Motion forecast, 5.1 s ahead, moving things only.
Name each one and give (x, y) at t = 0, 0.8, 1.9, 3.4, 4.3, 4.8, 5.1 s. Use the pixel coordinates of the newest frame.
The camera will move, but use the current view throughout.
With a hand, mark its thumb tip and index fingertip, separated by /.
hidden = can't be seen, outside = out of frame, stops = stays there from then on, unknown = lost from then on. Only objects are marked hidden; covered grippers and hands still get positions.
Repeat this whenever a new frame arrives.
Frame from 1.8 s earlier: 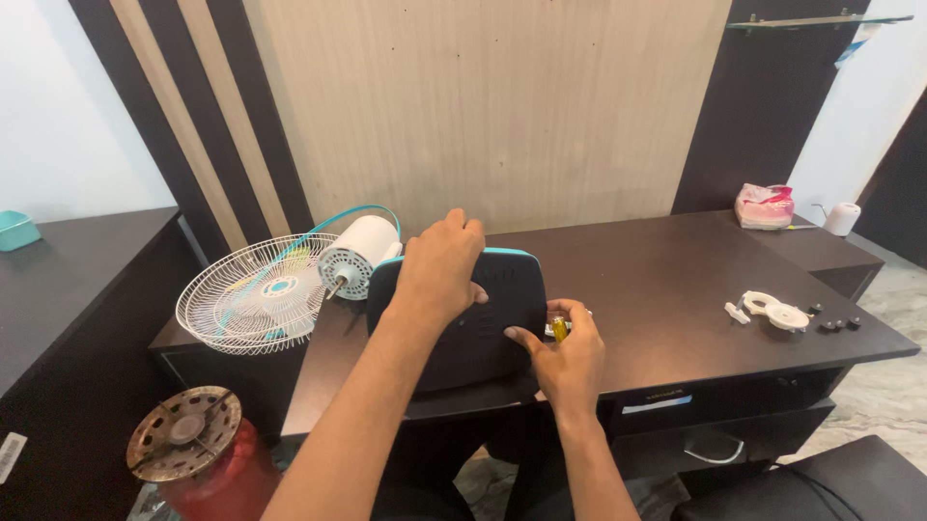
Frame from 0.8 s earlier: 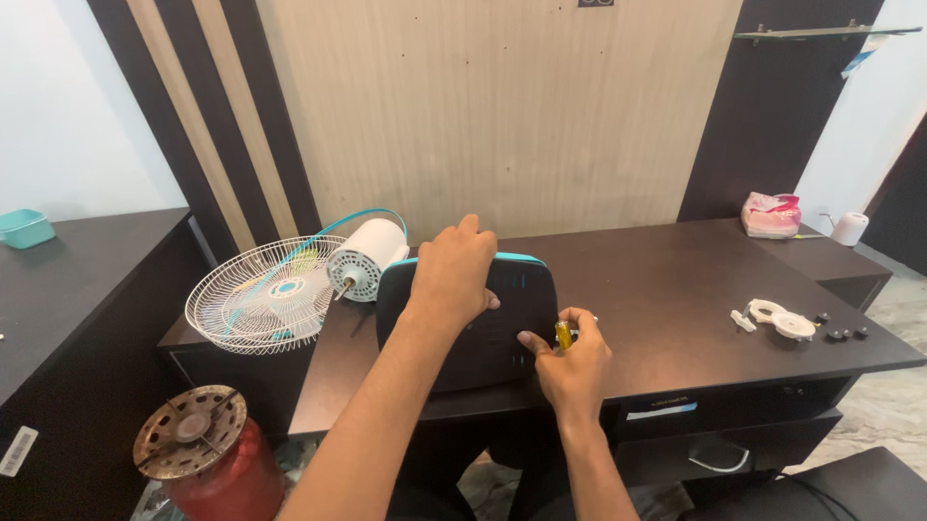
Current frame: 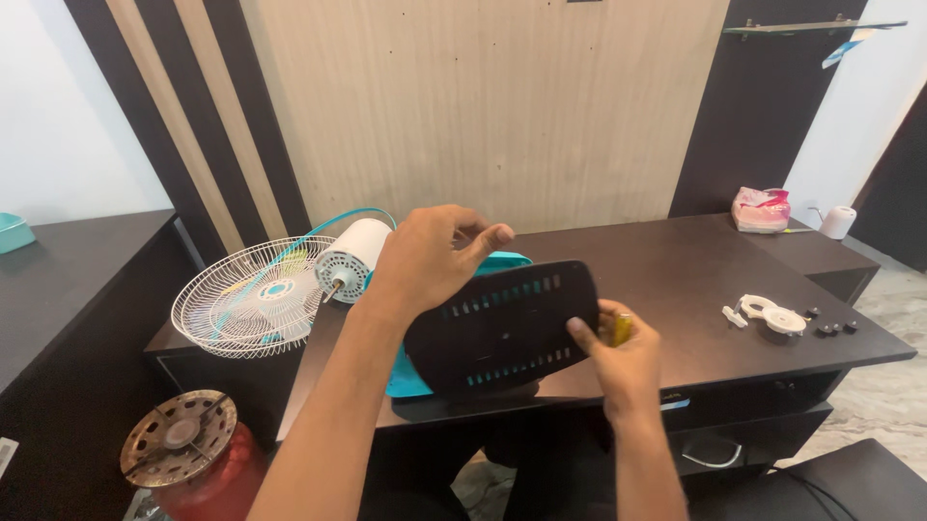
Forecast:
black vented cover plate: (503, 331) (662, 293) (718, 243) (706, 261) stops
teal plastic fan base: (442, 321) (442, 321) (442, 321) (442, 321) (442, 321) (463, 336) (456, 339)
yellow-handled screwdriver: (620, 329) (748, 372) (785, 250) (652, 324) (532, 332) (528, 320) (522, 322)
left hand: (518, 236)/(487, 239) (590, 290)/(634, 285) (676, 356)/(655, 333) (624, 370)/(622, 346) (424, 358)/(399, 324) (435, 347)/(416, 327) (432, 338)/(410, 313)
right hand: (569, 323)/(577, 302) (783, 310)/(715, 305) (753, 252)/(770, 256) (688, 284)/(666, 297) (550, 300)/(530, 318) (542, 302)/(527, 307) (514, 313)/(514, 310)

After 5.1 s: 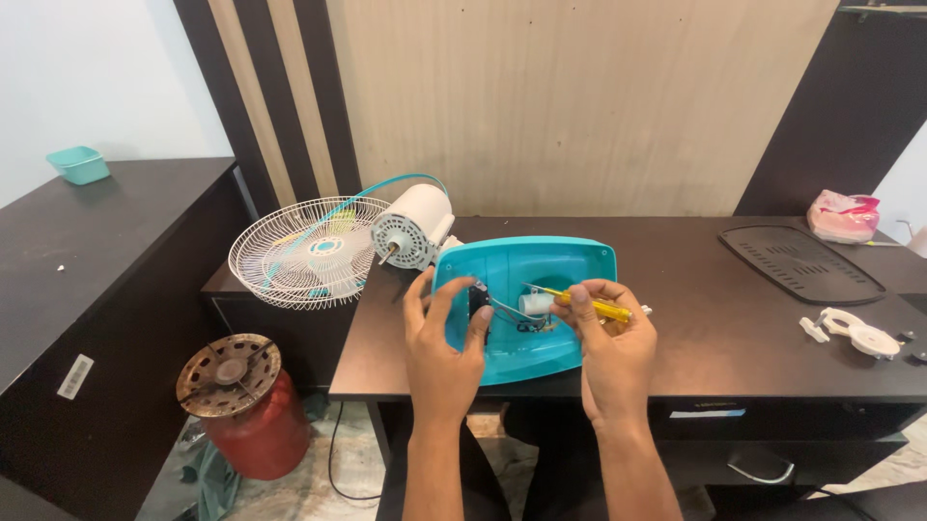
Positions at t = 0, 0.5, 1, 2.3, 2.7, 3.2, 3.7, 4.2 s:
teal plastic fan base: (526, 310) (557, 302) (548, 306) stops
yellow-handled screwdriver: (585, 302) (592, 297) (576, 303) (571, 308) stops
left hand: (490, 307)/(470, 280) (532, 289)/(520, 266) (517, 309)/(501, 282) (523, 310)/(506, 284) stops
right hand: (578, 292)/(577, 289) (603, 290)/(599, 281) (579, 298)/(576, 290) (574, 301)/(572, 292) (579, 300)/(574, 291) (578, 298)/(572, 296) (554, 305)/(559, 292) (548, 306)/(557, 293)

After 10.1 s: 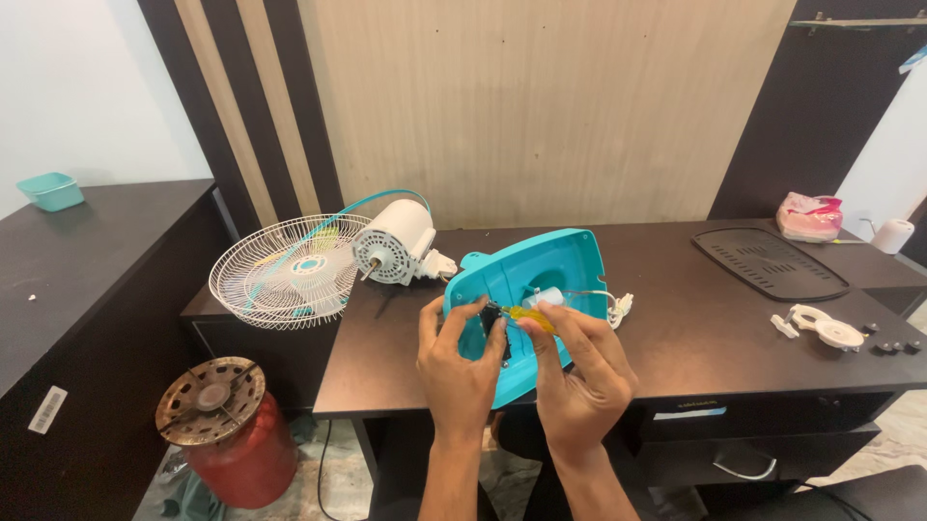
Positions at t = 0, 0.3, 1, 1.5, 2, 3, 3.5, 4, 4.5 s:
right hand: (526, 323)/(546, 299) (532, 316)/(540, 296) (538, 315)/(546, 295) (545, 316)/(551, 293) (521, 326)/(541, 300) (526, 324)/(548, 298) (530, 321)/(547, 297) (530, 320)/(544, 300) (540, 321)/(545, 309)

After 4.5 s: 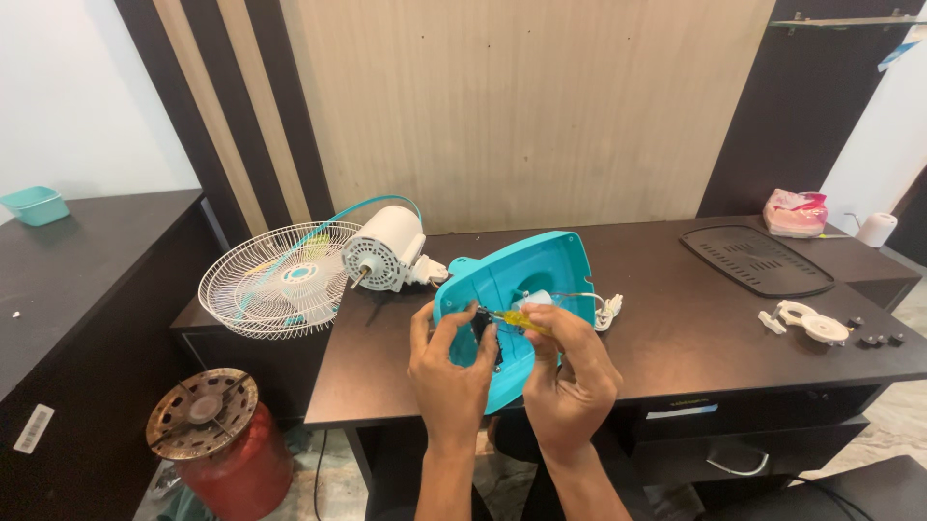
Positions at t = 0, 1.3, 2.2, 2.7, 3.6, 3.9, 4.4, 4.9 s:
right hand: (528, 323)/(532, 311) (533, 320)/(541, 298) (521, 327)/(542, 298) (527, 323)/(544, 300) (517, 329)/(532, 308) (525, 324)/(539, 296) (522, 330)/(536, 305) (512, 337)/(527, 317)

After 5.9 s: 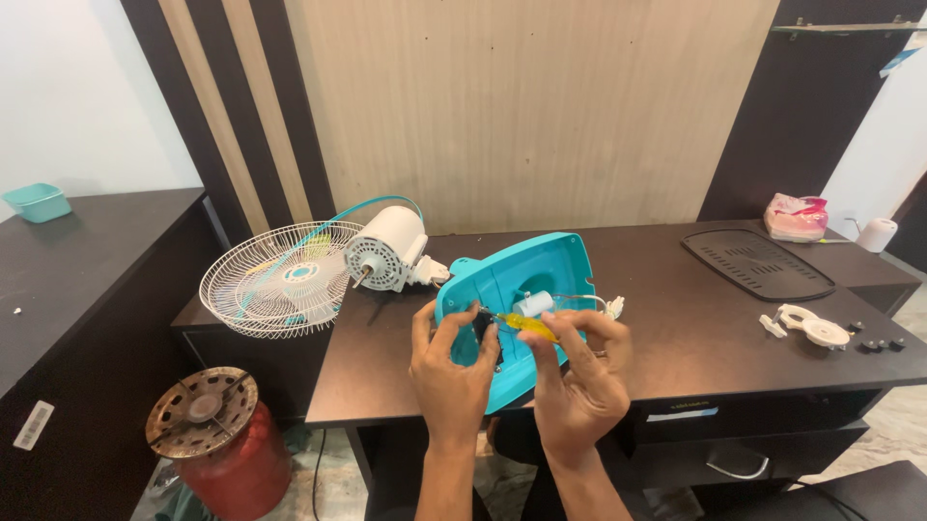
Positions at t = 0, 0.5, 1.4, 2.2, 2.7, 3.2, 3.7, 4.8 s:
yellow-handled screwdriver: (521, 323) (520, 319) (526, 315) hidden hidden (773, 311) (757, 326) (732, 321)
right hand: (525, 334)/(545, 309) (531, 328)/(541, 307) (482, 313)/(498, 293) (484, 320)/(477, 301) (576, 293)/(576, 287) (735, 296)/(741, 288) (733, 331)/(738, 323) (724, 295)/(716, 282)

